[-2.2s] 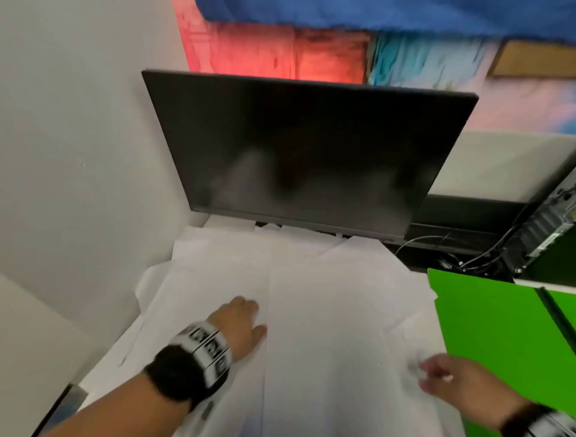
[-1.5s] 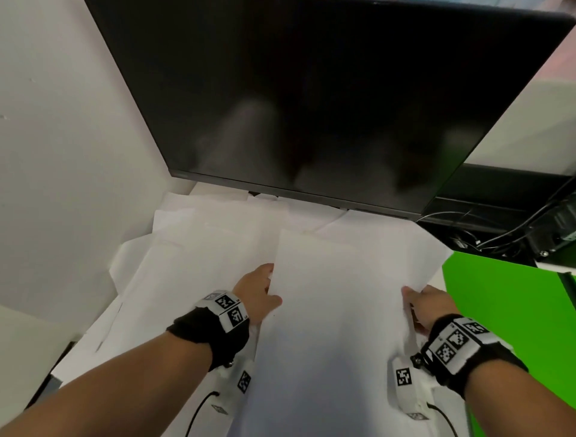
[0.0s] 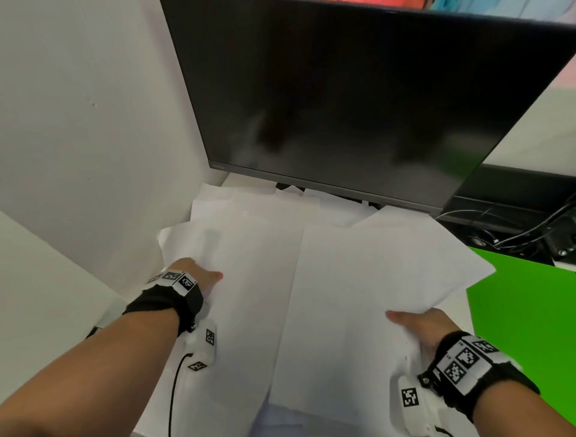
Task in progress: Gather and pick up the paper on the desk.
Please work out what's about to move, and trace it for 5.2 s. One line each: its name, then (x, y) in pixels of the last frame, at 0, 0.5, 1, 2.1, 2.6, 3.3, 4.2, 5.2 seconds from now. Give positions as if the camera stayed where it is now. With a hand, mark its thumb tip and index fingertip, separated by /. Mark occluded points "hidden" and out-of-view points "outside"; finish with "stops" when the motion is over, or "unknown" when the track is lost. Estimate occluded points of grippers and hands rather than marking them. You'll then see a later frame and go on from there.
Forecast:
stack of white paper sheets: (328, 311) (378, 271) (348, 187) (278, 303) (281, 300) (300, 284) (301, 293) (297, 293)
left hand: (221, 274)/(194, 270) (229, 282)/(222, 273) (210, 289)/(216, 272) (236, 289)/(235, 274) (235, 286)/(233, 280) (257, 274)/(260, 258) (225, 289)/(215, 274) (227, 290)/(209, 269)
right hand: (382, 317)/(393, 318) (451, 267)/(462, 280) (411, 163)/(429, 185) (366, 250)/(363, 256) (352, 249)/(353, 254) (333, 292)/(335, 282) (353, 292)/(363, 287) (354, 280)/(366, 285)

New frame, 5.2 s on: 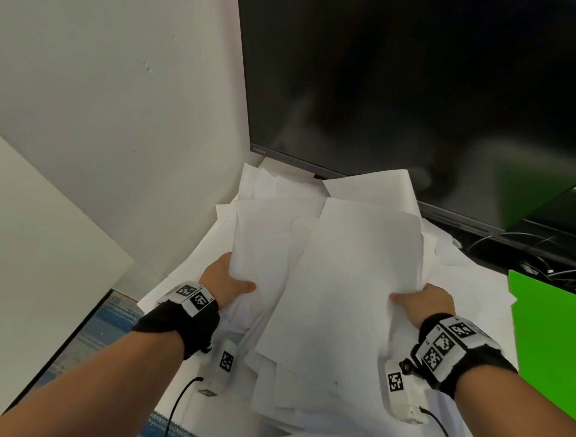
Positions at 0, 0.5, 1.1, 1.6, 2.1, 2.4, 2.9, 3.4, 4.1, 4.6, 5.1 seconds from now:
stack of white paper sheets: (328, 297) (334, 299) (312, 300) (288, 295) (297, 302) (301, 304) (310, 306) (310, 308) (318, 309) (319, 310) (326, 302)
left hand: (255, 282)/(238, 257) (251, 284)/(248, 266) (252, 280)/(243, 268) (255, 279)/(252, 269) (254, 281)/(251, 268) (253, 283)/(249, 269) (253, 283)/(249, 267) (253, 282)/(247, 267) (252, 281)/(242, 265) (252, 282)/(242, 266) (254, 282)/(248, 265)
right hand: (391, 293)/(404, 300) (393, 289)/(404, 284) (366, 272)/(376, 278) (337, 269)/(372, 243) (418, 315)/(443, 328) (407, 318)/(421, 322) (443, 330)/(450, 340) (453, 316)/(460, 324) (441, 333)/(455, 321) (469, 317)/(472, 316) outside

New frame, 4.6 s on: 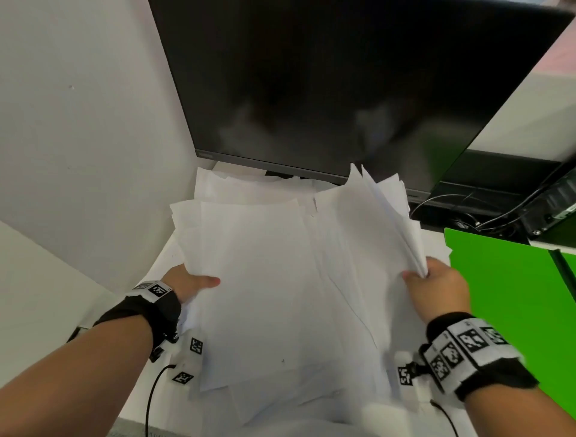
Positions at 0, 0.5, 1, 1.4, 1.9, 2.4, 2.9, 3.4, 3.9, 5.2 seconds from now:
stack of white paper sheets: (284, 293) (282, 280) (268, 284) (272, 279) (270, 281) (272, 284) (273, 280) (266, 292) (277, 293) (286, 298)
left hand: (218, 281)/(207, 269) (220, 280)/(212, 266) (215, 266)/(208, 263) (221, 282)/(212, 269) (188, 251)/(192, 265) (204, 266)/(205, 271) (208, 268)/(206, 271) (221, 279)/(213, 268) (222, 281)/(215, 270) (227, 286)/(211, 274)
right hand: (408, 270)/(411, 269) (461, 136)/(464, 143) (318, 281)/(328, 258) (326, 245)/(329, 225) (342, 240)/(343, 245) (347, 263)/(359, 260) (359, 254)/(357, 255) (358, 251)/(368, 238) (383, 259)/(412, 261) (372, 284)/(387, 291)

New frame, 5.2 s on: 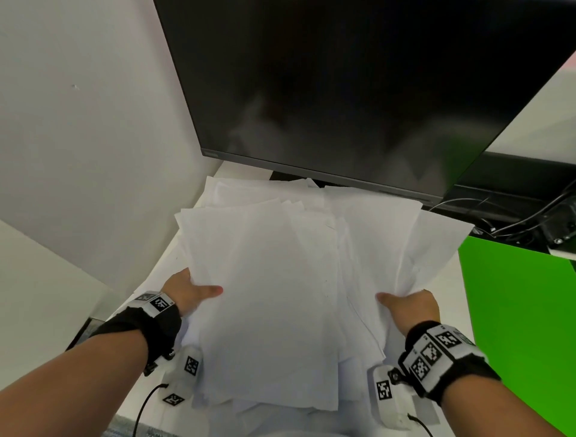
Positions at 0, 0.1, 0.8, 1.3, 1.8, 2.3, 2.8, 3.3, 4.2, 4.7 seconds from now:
stack of white paper sheets: (288, 302) (287, 309) (279, 306) (312, 256) (291, 300) (277, 298) (282, 297) (282, 297) (285, 304) (279, 292)
left hand: (228, 288)/(214, 274) (225, 295)/(212, 279) (224, 300)/(207, 284) (222, 305)/(216, 288) (198, 269)/(197, 294) (215, 289)/(202, 286) (222, 299)/(208, 287) (222, 298)/(208, 285) (225, 294)/(214, 283) (220, 302)/(203, 285)
right hand: (378, 292)/(394, 299) (379, 296)/(397, 300) (517, 129)/(518, 142) (403, 207)/(404, 205) (360, 298)/(359, 284) (337, 256)/(351, 254) (378, 264)/(368, 259) (370, 263)/(374, 267) (381, 273)/(379, 265) (396, 243)/(403, 238)

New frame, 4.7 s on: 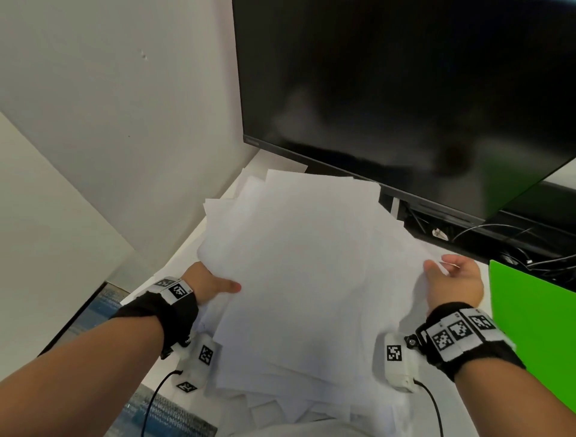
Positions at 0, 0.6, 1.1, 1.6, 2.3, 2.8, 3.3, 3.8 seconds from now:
left hand: (241, 288)/(226, 269) (248, 287)/(230, 270) (246, 291)/(232, 272) (245, 290)/(236, 274) (245, 283)/(238, 271) (248, 280)/(244, 273) (246, 288)/(242, 272) (243, 288)/(238, 273)
right hand: (430, 259)/(439, 255) (419, 287)/(420, 283) (389, 252)/(380, 241) (416, 236)/(416, 248) (358, 309)/(357, 313) (370, 293)/(376, 293) (410, 305)/(441, 311) (386, 299)/(388, 298)

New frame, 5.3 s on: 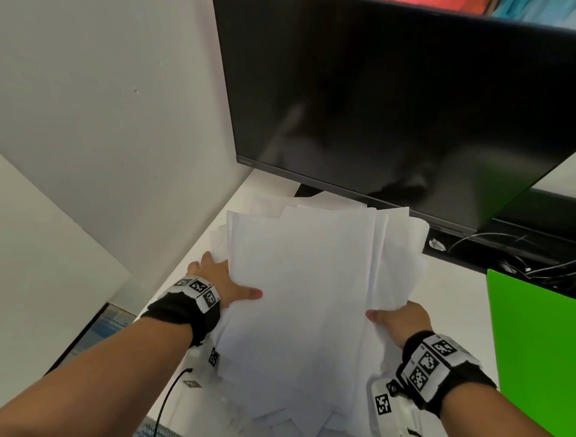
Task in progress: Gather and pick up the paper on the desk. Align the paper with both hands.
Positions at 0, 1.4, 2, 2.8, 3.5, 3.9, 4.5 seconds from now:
stack of white paper sheets: (311, 306) (308, 307) (317, 310) (293, 311) (315, 215) (361, 120) (355, 201)
left hand: (266, 294)/(238, 263) (261, 303)/(240, 278) (278, 309)/(260, 273) (245, 318)/(248, 314) (226, 313)/(249, 276) (286, 230)/(276, 216) (271, 287)/(268, 245)
right hand: (366, 311)/(381, 308) (348, 308)/(365, 310) (350, 309)/(363, 313) (340, 311)/(353, 310) (383, 264)/(393, 244) (408, 235)/(422, 219) (435, 283)/(421, 247)

